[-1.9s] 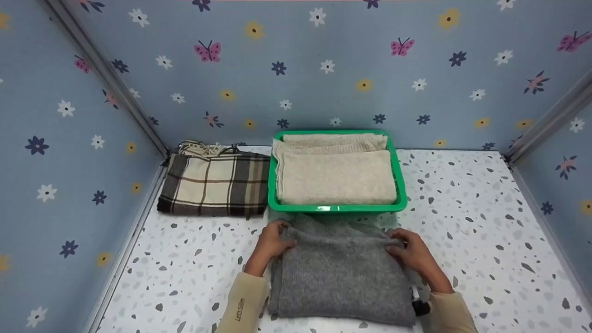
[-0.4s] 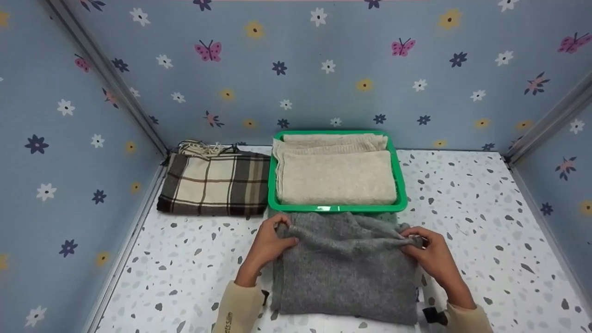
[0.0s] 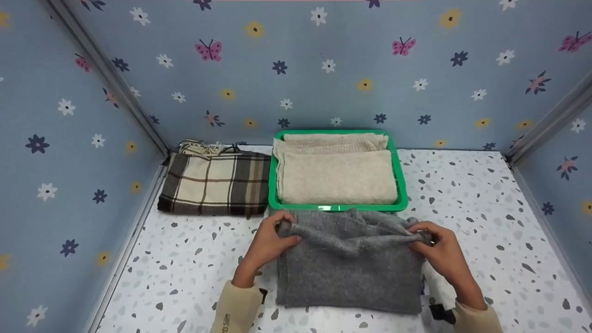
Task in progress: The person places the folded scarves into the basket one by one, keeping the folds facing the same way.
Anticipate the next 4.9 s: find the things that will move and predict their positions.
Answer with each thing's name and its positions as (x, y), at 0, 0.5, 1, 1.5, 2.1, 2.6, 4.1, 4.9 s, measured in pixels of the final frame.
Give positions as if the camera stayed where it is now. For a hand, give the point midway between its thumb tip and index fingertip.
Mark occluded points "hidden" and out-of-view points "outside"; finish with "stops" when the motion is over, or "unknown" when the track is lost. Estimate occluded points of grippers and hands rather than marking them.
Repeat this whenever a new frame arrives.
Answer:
gray folded scarf: (351, 260) (355, 244) (355, 240) (355, 237) (356, 226) (354, 208) (351, 173) (349, 160)
left hand: (292, 227) (290, 223) (286, 220) (282, 220) (278, 212) (274, 193) (270, 155) (269, 144)
right hand: (400, 232) (412, 229) (415, 224) (415, 221) (420, 211) (420, 194) (417, 153) (412, 142)

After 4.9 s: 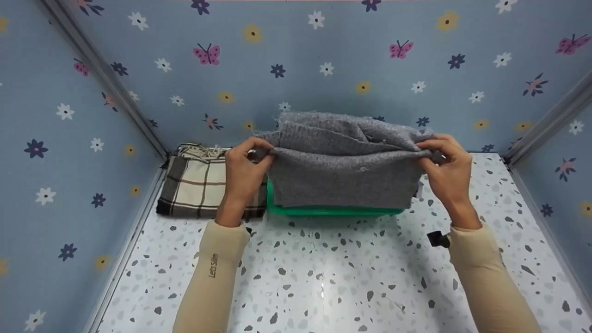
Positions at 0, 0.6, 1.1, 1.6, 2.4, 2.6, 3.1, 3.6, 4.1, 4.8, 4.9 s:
gray folded scarf: (347, 163) (341, 166) (339, 168) stops
left hand: (267, 148) (269, 152) (273, 155) (268, 160) (218, 191) (206, 196) (185, 200) (176, 201) (172, 203) (173, 212) (173, 213)
right hand: (410, 145) (397, 146) (387, 149) (378, 165) (373, 181) (373, 182) (365, 195) (348, 210) (323, 228) (292, 240) (289, 240)

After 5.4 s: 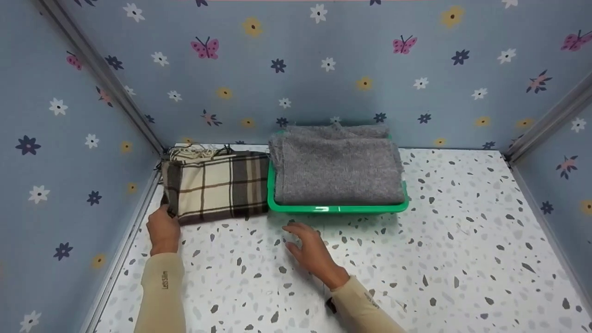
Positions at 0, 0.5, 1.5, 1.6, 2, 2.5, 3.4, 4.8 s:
brown and cream plaid scarf: (217, 186) (217, 187) (219, 190) (219, 190) (219, 191) (219, 193) (220, 197) (221, 202)
left hand: (166, 206) (167, 211) (169, 218) (170, 219) (170, 220) (170, 222) (171, 225) (172, 229)
right hand: (279, 230) (269, 219) (260, 214) (259, 213) (255, 211) (256, 211) (262, 220) (264, 224)

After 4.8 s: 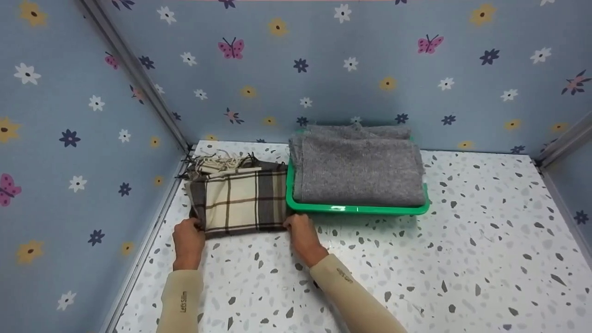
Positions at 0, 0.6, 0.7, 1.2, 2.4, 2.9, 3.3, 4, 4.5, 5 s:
brown and cream plaid scarf: (241, 198) (243, 200) (243, 202) (244, 204) (244, 208) (243, 208) (244, 209) (245, 213) stops
left hand: (194, 222) (194, 224) (194, 224) (196, 227) (195, 229) (194, 223) (196, 227) (195, 234) stops

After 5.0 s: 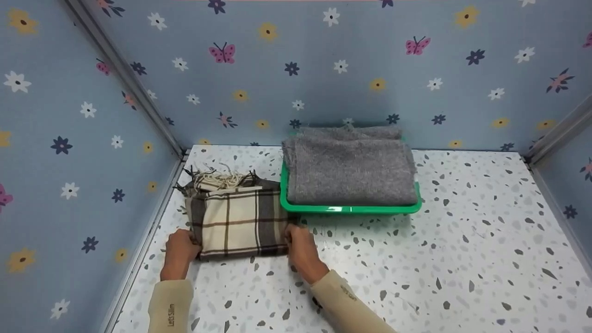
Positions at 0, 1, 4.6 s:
brown and cream plaid scarf: (240, 220) (242, 226) (244, 249)
right hand: (281, 234) (282, 244) (289, 252)

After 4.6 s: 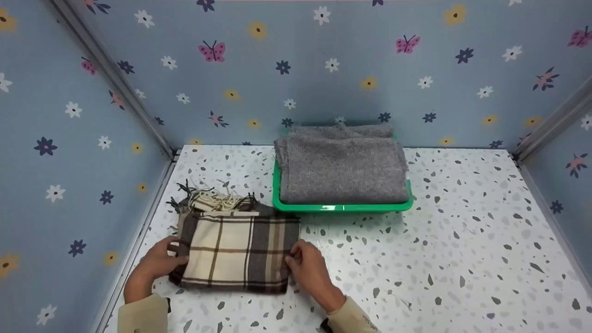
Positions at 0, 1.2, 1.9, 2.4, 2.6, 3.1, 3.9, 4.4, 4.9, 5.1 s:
brown and cream plaid scarf: (237, 250) (239, 249) (241, 251) (241, 255) (243, 257) (243, 260) (247, 265) (249, 268) (255, 270) (256, 271)
left hand: (180, 243) (183, 227) (185, 228) (185, 233) (187, 234) (189, 237) (188, 239) (194, 242) (199, 244) (199, 244)
right hand: (282, 252) (284, 222) (285, 223) (286, 226) (287, 227) (291, 233) (295, 237) (298, 239) (303, 241) (304, 242)

